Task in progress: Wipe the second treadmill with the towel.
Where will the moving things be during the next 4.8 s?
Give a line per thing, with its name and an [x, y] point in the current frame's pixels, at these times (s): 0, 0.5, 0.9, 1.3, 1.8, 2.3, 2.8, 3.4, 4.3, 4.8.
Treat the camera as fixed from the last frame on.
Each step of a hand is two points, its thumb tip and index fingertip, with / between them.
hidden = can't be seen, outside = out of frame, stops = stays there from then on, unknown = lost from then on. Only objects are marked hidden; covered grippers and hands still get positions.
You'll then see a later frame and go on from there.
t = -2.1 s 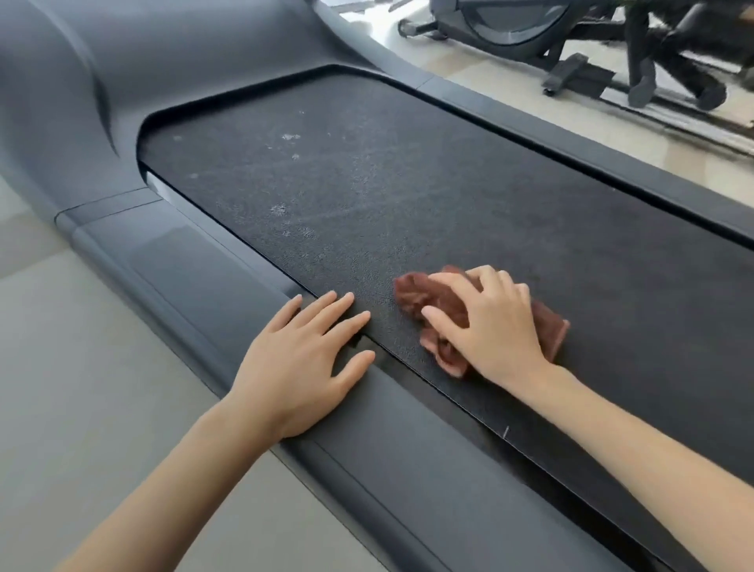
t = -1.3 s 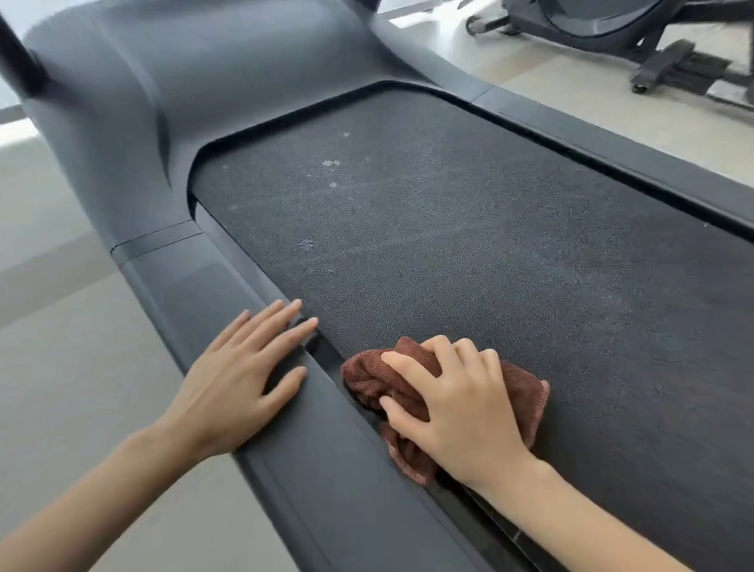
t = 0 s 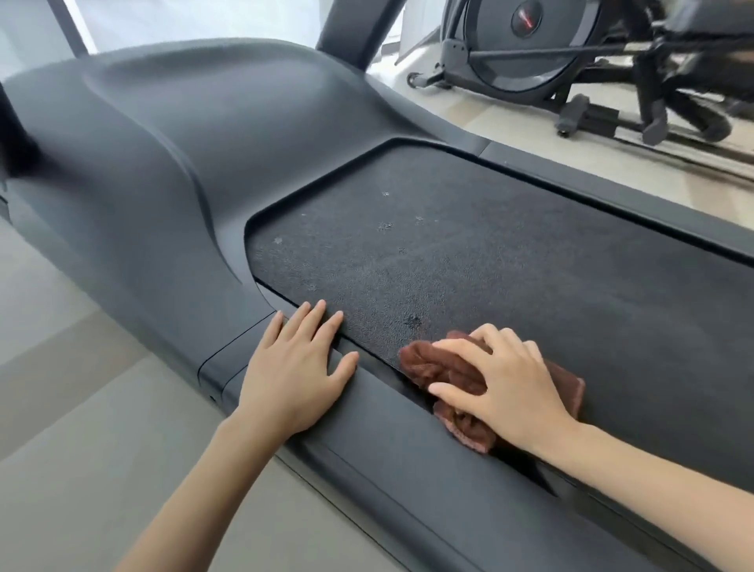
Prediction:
brown towel: [485, 387] [420, 254] [457, 352] [357, 284] [328, 217] [435, 331] [431, 239] [490, 271] [448, 296] [424, 220]
left hand: [356, 345]/[342, 297] [356, 338]/[336, 290] [329, 333]/[328, 295] [274, 302]/[259, 260] [264, 295]/[255, 250] [318, 299]/[298, 254] [343, 278]/[325, 241] [350, 275]/[327, 242] [342, 287]/[330, 247] [342, 281]/[330, 242]
right hand: [432, 382]/[437, 350] [376, 243]/[384, 227] [413, 354]/[409, 328] [309, 284]/[314, 264] [285, 209]/[297, 197] [397, 334]/[395, 314] [392, 228]/[404, 217] [451, 256]/[457, 244] [413, 292]/[408, 278] [389, 199]/[401, 192]

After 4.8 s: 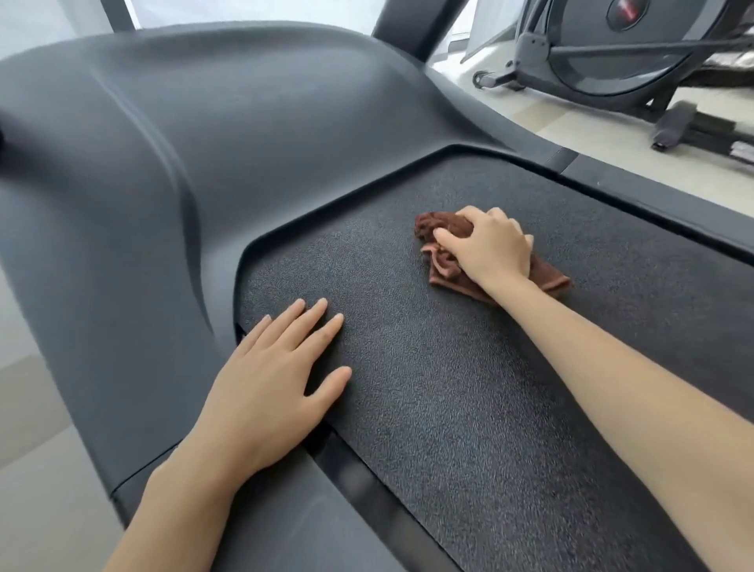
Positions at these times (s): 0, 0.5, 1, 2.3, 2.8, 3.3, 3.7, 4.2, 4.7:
brown towel: [483, 259] [469, 224] [405, 249] outside [662, 527] outside outside outside outside
left hand: [351, 363]/[347, 292] [355, 359]/[350, 287] [349, 368]/[349, 291] [506, 560]/[439, 458] [510, 557]/[436, 458] [542, 554]/[457, 439] outside/[605, 484] stops
right hand: [438, 228]/[455, 217] [439, 195]/[455, 189] [359, 229]/[368, 210] outside/[618, 570] [577, 479]/[579, 430] outside outside [720, 419]/[709, 386] outside

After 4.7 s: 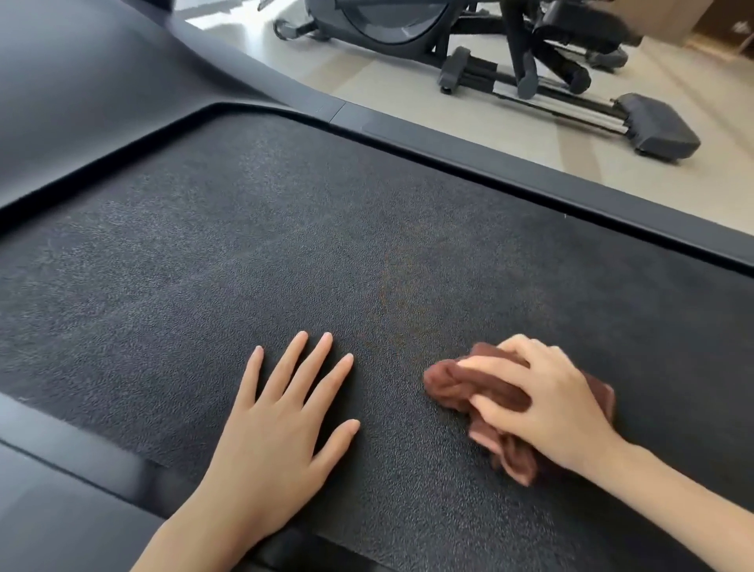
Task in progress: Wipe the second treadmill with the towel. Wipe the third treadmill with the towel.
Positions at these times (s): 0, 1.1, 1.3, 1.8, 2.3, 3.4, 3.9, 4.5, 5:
brown towel: [516, 405] [237, 455] [26, 554] hidden hidden hidden hidden hidden hidden
left hand: [352, 422]/[343, 369] outside outside unknown
right hand: [472, 398]/[458, 362] [141, 486]/[115, 458] outside unknown

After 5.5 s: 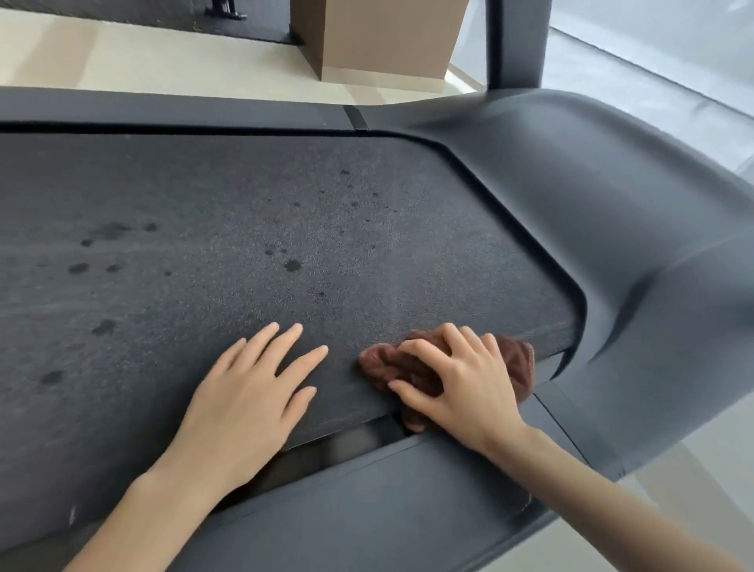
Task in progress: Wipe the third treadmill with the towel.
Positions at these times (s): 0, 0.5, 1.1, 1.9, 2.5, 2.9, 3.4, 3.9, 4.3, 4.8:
brown towel: [448, 375] [415, 251] [363, 355] [319, 248] [336, 394] [226, 393] [198, 261] [168, 424] outside outside
left hand: [309, 384]/[307, 367] [286, 376]/[283, 338] [248, 367]/[217, 315] [241, 348]/[221, 311] [153, 443]/[162, 395] outside outside outside outside outside
right hand: [396, 378]/[408, 354] [372, 232]/[389, 223] [306, 342]/[327, 328] [270, 232]/[289, 220] [272, 393]/[295, 370] [149, 403]/[177, 372] [127, 254]/[156, 236] [86, 461]/[112, 415] outside outside

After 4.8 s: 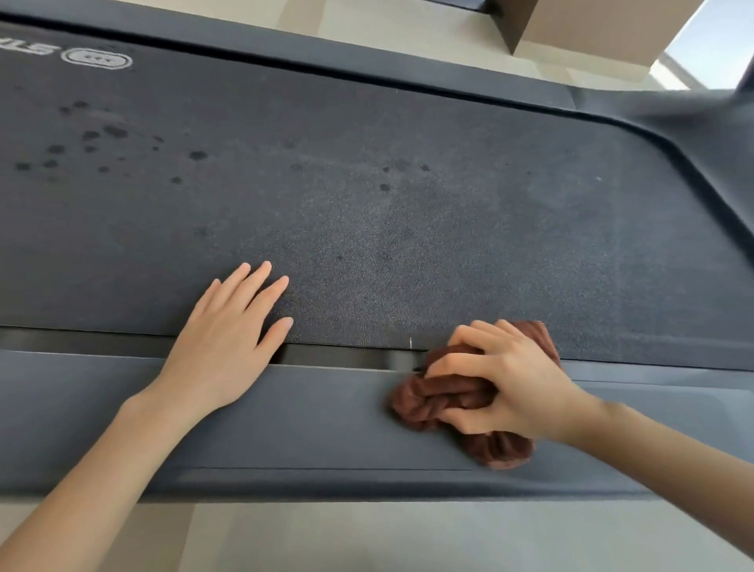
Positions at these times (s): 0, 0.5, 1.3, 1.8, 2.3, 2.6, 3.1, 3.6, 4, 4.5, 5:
brown towel: [476, 394] [436, 379] [407, 188] [394, 310] [380, 180] [381, 204] [386, 283] [332, 222] [309, 283] [251, 184] [194, 321]
left hand: [288, 317]/[283, 274] [311, 326]/[307, 283] [310, 284]/[300, 247] [299, 285]/[285, 242] [294, 277]/[289, 243] [294, 274]/[287, 238] [244, 315]/[241, 266] [246, 316]/[243, 267] [154, 282]/[136, 233] [115, 261]/[125, 216] [71, 273]/[68, 219]
right hand: [433, 414]/[426, 383] [391, 398]/[388, 365] [360, 169]/[373, 159] [343, 311]/[350, 295] [336, 162]/[345, 151] [333, 189]/[346, 176] [336, 290]/[337, 274] [279, 222]/[288, 206] [243, 298]/[257, 276] [192, 169]/[207, 155] [126, 325]/[161, 306]

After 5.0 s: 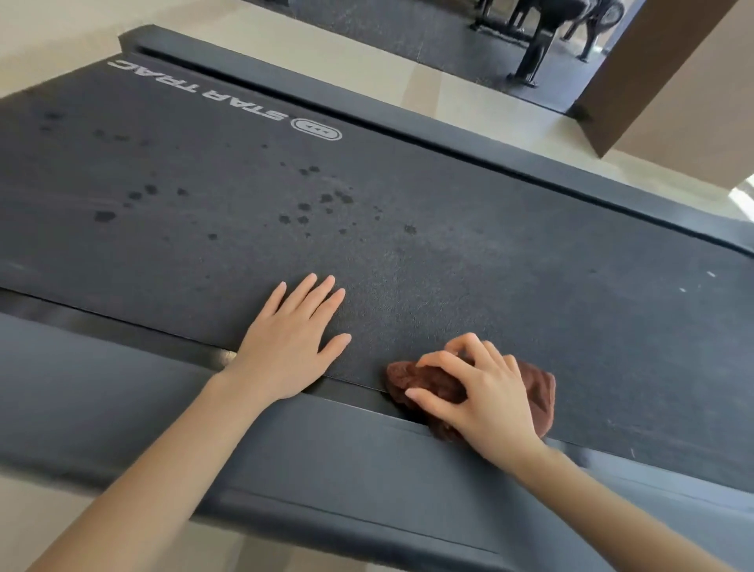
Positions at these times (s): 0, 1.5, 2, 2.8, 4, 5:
brown towel: [469, 399] [355, 242] [330, 342] [265, 226] [180, 267] [99, 208]
left hand: [347, 328]/[341, 278] [299, 311]/[289, 281] [153, 307]/[126, 264] [146, 309]/[126, 264] outside outside
right hand: [410, 391]/[419, 373] [303, 226]/[313, 216] [266, 339]/[275, 323] [200, 215]/[216, 201] [107, 265]/[130, 253] [19, 198]/[48, 191]

